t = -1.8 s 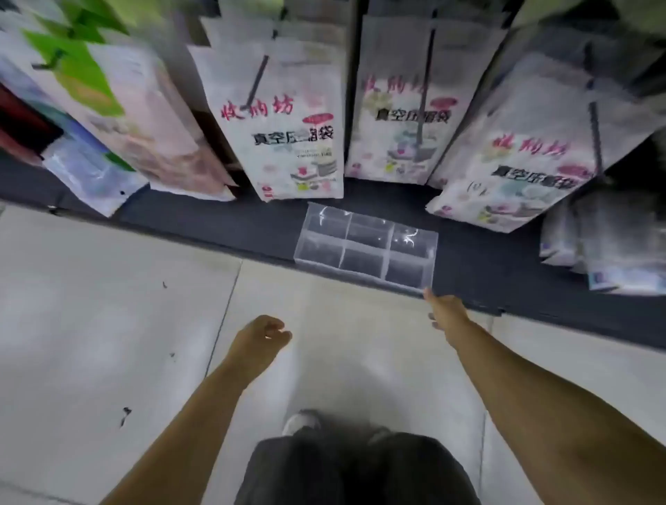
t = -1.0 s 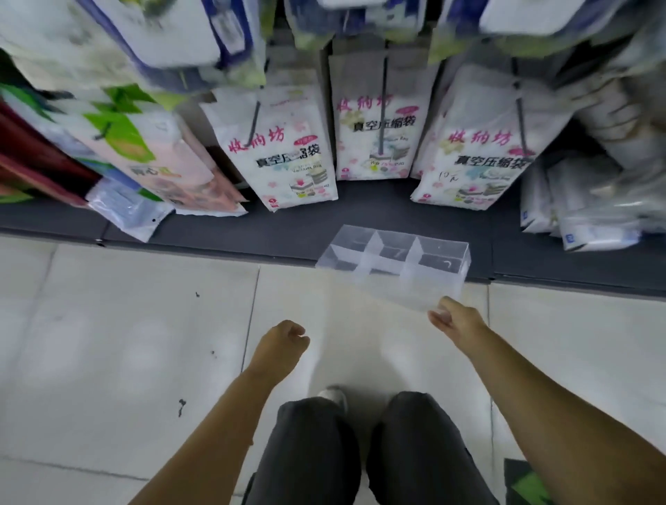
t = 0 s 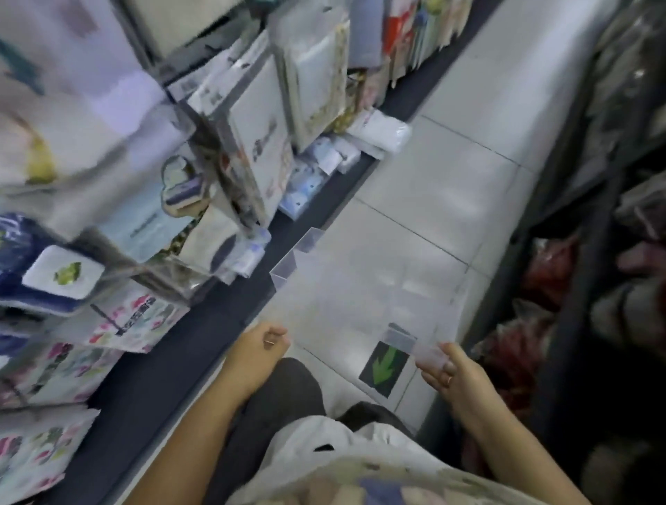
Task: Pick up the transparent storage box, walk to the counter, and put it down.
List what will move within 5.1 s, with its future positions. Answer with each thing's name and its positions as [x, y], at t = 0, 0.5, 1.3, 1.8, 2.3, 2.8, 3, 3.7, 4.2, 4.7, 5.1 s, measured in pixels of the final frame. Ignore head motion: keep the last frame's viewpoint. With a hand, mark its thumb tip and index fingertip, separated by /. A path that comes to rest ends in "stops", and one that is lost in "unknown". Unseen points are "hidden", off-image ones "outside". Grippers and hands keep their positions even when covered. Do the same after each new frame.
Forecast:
transparent divided storage box: [362, 297] [456, 150] [574, 10] outside outside outside outside outside outside outside outside
left hand: [288, 336]/[290, 331] [353, 159]/[355, 157] [497, 11]/[499, 10] outside outside outside outside outside outside outside outside
right hand: [435, 343]/[429, 347] [491, 190]/[485, 205] [597, 32]/[585, 52] outside outside outside outside outside outside outside outside

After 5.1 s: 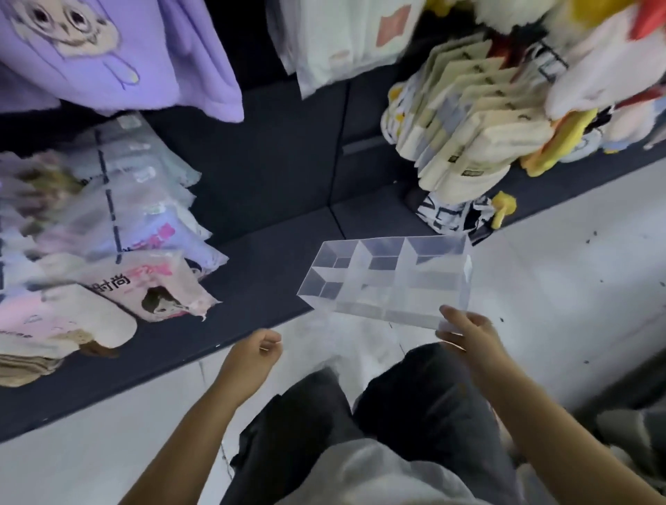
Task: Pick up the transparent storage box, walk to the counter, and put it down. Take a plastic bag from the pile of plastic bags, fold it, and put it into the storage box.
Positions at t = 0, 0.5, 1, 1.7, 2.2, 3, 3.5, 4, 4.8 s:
transparent divided storage box: [387, 279] [365, 239] [338, 247] [341, 253] [333, 223] stops
translucent plastic bag: hidden hidden hidden hidden hidden [361, 282] [358, 265] [363, 282] [377, 306]
left hand: [279, 344]/[282, 339] [329, 290]/[325, 289] [354, 285]/[340, 275] [359, 294]/[343, 278] [359, 295]/[343, 279] [356, 290]/[351, 290] [342, 268]/[343, 270] [344, 265]/[353, 268] [353, 295]/[356, 298]
right hand: [442, 307]/[443, 317] [392, 240]/[400, 246] [377, 239]/[376, 241] [347, 279]/[340, 260] [339, 244]/[332, 227] [360, 270]/[357, 267] [374, 245]/[372, 243] [365, 280]/[366, 280] [396, 277]/[394, 269]

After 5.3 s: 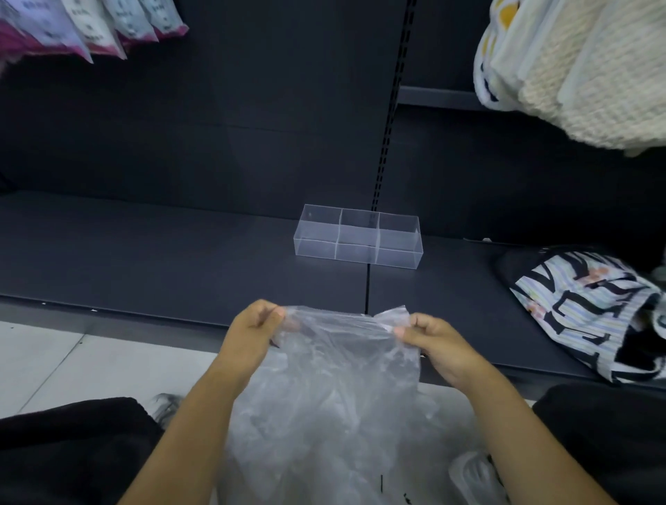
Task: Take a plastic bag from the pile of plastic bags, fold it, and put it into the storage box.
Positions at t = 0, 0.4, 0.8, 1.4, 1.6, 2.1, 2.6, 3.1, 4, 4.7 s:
translucent plastic bag: [349, 364] [355, 375] [358, 318] [328, 313] [331, 315] [328, 319] [350, 300] [353, 299] [363, 309] [352, 309]
left hand: [281, 307]/[285, 320] [353, 305]/[353, 311] [311, 271]/[314, 277] [285, 285]/[287, 292] [290, 286]/[290, 292] [283, 289]/[285, 296] [299, 266]/[300, 274] [331, 331]/[333, 350] [363, 351]/[366, 366] [296, 341]/[303, 352]
right hand: [390, 330]/[392, 334] [352, 321]/[356, 323] [418, 273]/[413, 286] [432, 266]/[433, 284] [396, 284]/[393, 307] [388, 313]/[389, 308] [426, 261]/[434, 260] [391, 340]/[393, 340] [410, 343]/[417, 347] [430, 337]/[435, 336]

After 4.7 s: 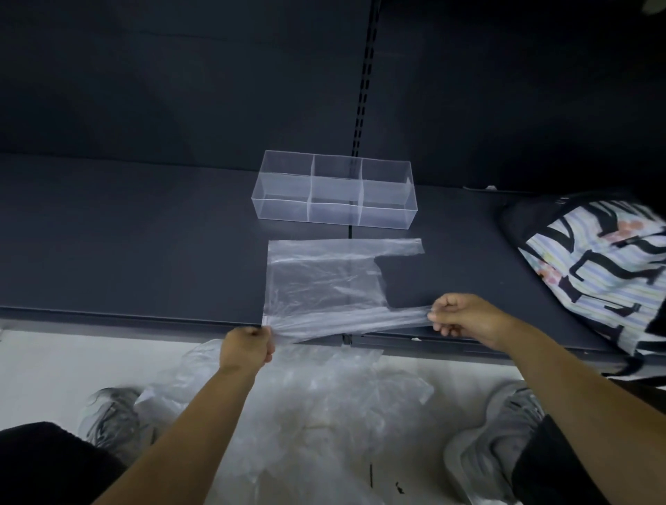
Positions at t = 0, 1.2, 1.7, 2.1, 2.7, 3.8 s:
translucent plastic bag: [331, 288] [333, 289] [339, 289] [331, 290] [319, 288] [320, 279]
left hand: [263, 331]/[272, 347] [310, 273]/[294, 246] [304, 277]/[290, 250] [296, 371]/[312, 332] [268, 309]/[267, 310] [302, 290]/[295, 261]
right hand: [427, 318]/[433, 317] [356, 269]/[369, 244] [404, 264]/[420, 242] [324, 372]/[327, 322] [404, 315]/[409, 324] [298, 276]/[299, 254]

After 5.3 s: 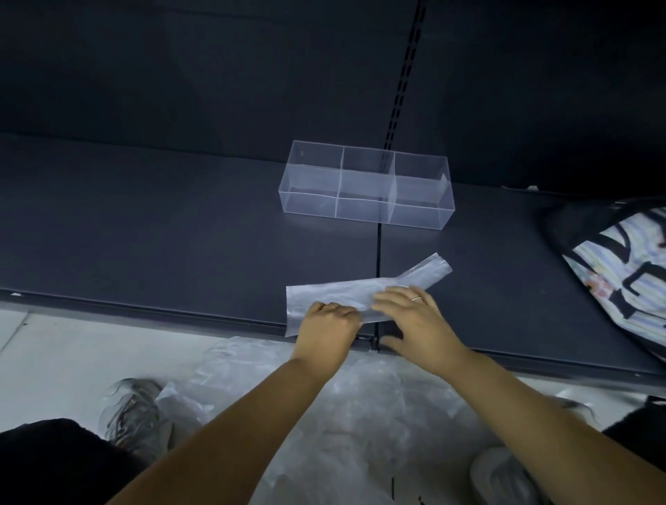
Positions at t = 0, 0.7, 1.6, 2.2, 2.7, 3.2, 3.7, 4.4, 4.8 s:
translucent plastic bag: [356, 300] [346, 294] [367, 291] [366, 289] [366, 293] [379, 306] [362, 292] [352, 303] [355, 302]
left hand: [339, 349]/[345, 346] [280, 295]/[277, 291] [360, 324]/[348, 289] [326, 319]/[309, 290] [328, 319]/[313, 296] [414, 335]/[390, 281] [389, 281]/[407, 281] [296, 267]/[297, 260] [391, 339]/[380, 298]
right hand: [380, 338]/[369, 302] [392, 287]/[394, 292] [459, 276]/[462, 275] [335, 306]/[346, 270] [438, 277]/[443, 278] [456, 324]/[455, 316] [429, 243]/[400, 263] [386, 313]/[387, 307] [381, 299]/[382, 308]

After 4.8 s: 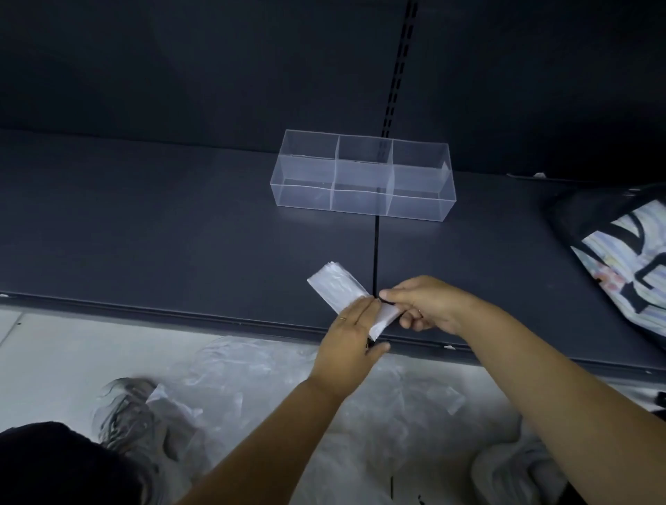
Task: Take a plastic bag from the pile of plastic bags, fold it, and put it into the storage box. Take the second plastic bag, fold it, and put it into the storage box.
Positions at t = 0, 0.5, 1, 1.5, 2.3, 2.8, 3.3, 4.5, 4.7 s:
translucent plastic bag: [351, 299] [348, 289] [350, 288] [346, 288] [377, 286] [422, 186] [419, 202] [426, 215] [426, 215]
left hand: [388, 338]/[377, 294] [347, 277]/[354, 285] [346, 283]/[349, 269] [356, 310]/[325, 267] [368, 271]/[361, 261] [333, 278]/[313, 255] [332, 282]/[313, 261] [350, 315]/[356, 324] [326, 295]/[340, 304]
right hand: [377, 296]/[379, 305] [365, 303]/[366, 294] [367, 295]/[365, 295] [359, 292]/[364, 297] [388, 275]/[397, 261] [433, 181]/[443, 181] [435, 186]/[453, 177] [456, 271]/[451, 278] [492, 279]/[488, 284]

